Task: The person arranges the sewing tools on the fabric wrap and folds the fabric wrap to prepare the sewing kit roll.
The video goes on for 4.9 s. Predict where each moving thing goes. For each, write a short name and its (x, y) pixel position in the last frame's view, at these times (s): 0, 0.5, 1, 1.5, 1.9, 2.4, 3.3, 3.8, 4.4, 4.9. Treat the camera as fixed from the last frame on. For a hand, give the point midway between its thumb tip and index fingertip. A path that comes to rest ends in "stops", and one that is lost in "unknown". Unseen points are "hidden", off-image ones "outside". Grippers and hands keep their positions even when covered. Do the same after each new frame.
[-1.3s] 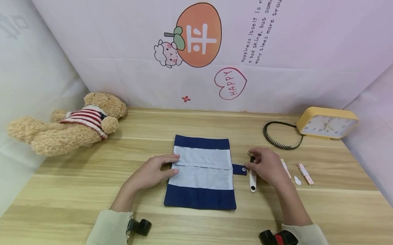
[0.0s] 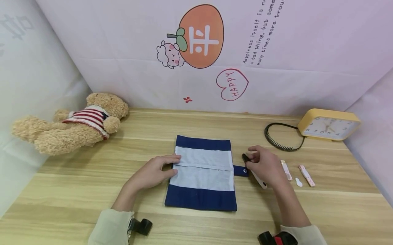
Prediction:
white thread snips with black cap: (254, 171) (249, 167) (237, 161) (218, 153) (202, 148) (188, 147) stops
right hand: (251, 158) (249, 151) (242, 144) (225, 141) (209, 137) (196, 135) stops

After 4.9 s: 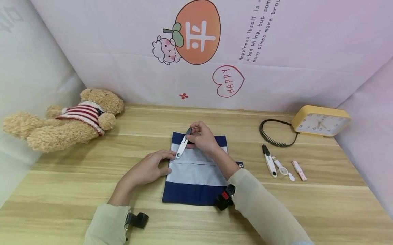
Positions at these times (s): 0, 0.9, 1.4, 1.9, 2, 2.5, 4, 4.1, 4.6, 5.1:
white thread snips with black cap: (184, 144) (182, 151) (180, 157) (179, 163) stops
small translucent thread bobbin: (284, 171) (284, 171) (284, 171) (284, 171) (284, 171) (284, 171) (284, 171) (283, 171) (284, 168) (278, 152)
left hand: (177, 165) (179, 167) (179, 168) (179, 168) (179, 168) (180, 160) (195, 165) stops
right hand: (192, 132) (186, 139) (184, 145) (183, 151) (183, 151) (195, 143) (283, 165) (283, 165) (283, 168) (277, 152)

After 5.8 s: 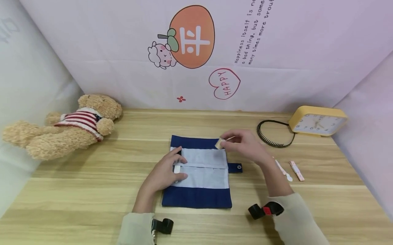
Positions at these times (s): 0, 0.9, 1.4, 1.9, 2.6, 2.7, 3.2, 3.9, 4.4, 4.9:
small translucent thread bobbin: (220, 144) (189, 155) (187, 155) (187, 157) (187, 157) (187, 157) (187, 164) stops
left hand: (190, 171) (189, 165) (189, 163) stops
right hand: (225, 142) (192, 152) (190, 152) (191, 159) (190, 156) (190, 158) (191, 160) (196, 153) (233, 142) (264, 142)

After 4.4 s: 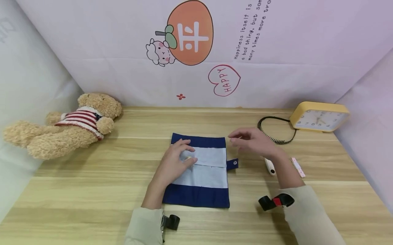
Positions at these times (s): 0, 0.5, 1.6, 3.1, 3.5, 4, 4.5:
white thread snips with black cap: (269, 164) (269, 164) (266, 159) (230, 138) (212, 140) (200, 141) (198, 144)
left hand: (199, 156) (202, 161) (201, 165) unknown
right hand: (233, 140) (265, 139) (265, 147) (232, 124) (216, 125) (205, 129) (201, 133)

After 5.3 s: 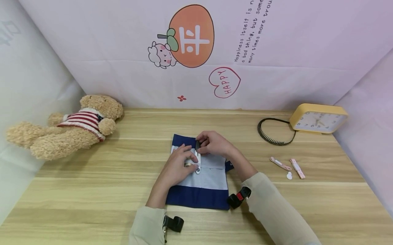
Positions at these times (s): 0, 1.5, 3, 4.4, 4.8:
white thread snips with black cap: (198, 157) (198, 166) stops
folded pink measuring tape: (281, 164) (281, 164) (281, 162) (244, 143) (225, 144)
left hand: (200, 166) (201, 165) (209, 169) stops
right hand: (200, 146) (219, 143) (275, 157) (246, 138) (228, 139)

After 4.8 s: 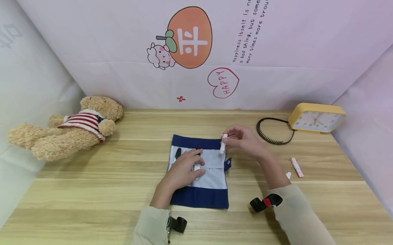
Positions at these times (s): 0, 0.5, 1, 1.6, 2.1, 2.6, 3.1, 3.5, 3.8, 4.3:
folded pink measuring tape: (223, 144) (208, 155) (207, 156) (206, 155) (206, 157) (207, 157) (206, 156) (205, 162) stops
right hand: (227, 139) (211, 150) (211, 150) (211, 151) (210, 153) (211, 153) (210, 152) (209, 155) (208, 157) (209, 148)

